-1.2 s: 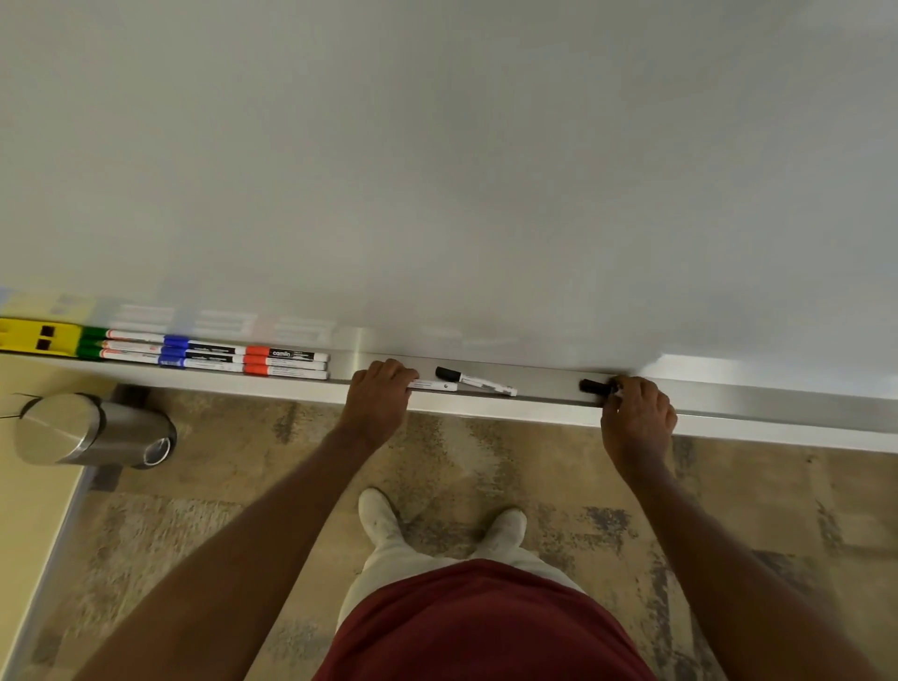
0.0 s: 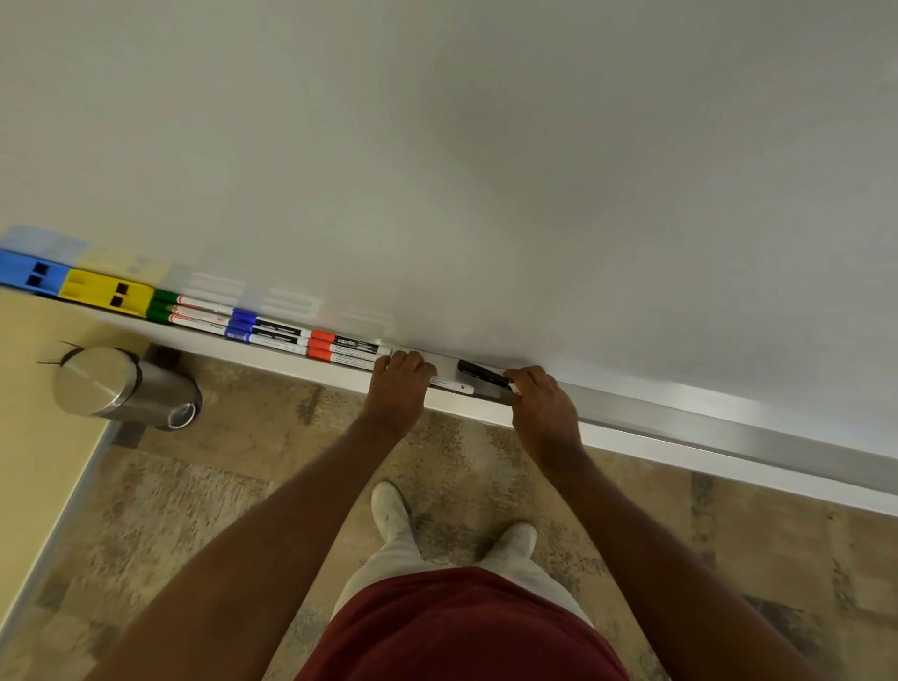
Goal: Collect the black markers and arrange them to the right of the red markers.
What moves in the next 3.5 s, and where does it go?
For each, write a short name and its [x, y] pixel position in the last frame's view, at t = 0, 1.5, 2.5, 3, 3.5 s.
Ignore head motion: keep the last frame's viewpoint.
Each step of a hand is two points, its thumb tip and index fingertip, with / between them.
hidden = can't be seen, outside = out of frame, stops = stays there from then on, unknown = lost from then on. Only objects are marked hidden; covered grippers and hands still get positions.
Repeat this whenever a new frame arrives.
black-capped white marker: [495, 376] [423, 359] stops
black-capped white marker: [515, 386] [421, 369] stops
left hand: [413, 382]/[429, 372] [379, 392]/[389, 367] [277, 352]/[258, 322] [274, 353]/[259, 324] [268, 354]/[259, 324]
right hand: [516, 397]/[510, 376] [446, 389]/[434, 353] [453, 385]/[454, 358] stops

